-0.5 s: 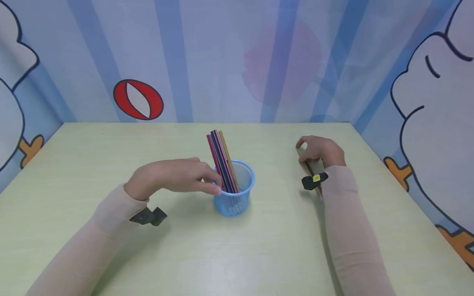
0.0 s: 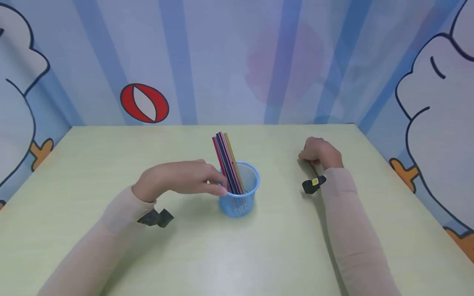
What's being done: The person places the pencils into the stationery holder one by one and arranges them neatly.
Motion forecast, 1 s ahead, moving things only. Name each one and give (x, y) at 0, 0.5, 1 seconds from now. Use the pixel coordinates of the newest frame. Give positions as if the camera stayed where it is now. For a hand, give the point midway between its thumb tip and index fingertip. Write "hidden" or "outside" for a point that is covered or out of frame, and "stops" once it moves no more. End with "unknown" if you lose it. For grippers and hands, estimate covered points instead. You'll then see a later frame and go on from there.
yellow pencil: (316, 176) (314, 173) (317, 155)
right hand: (301, 157) (304, 151) (305, 126)

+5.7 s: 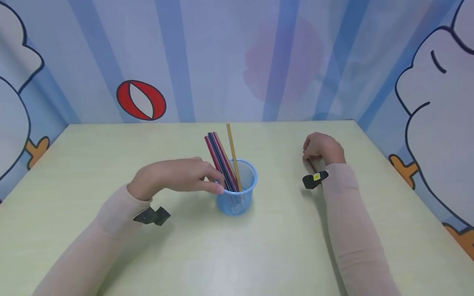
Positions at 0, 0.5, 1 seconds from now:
right hand: (299, 155) (295, 153) (297, 136)

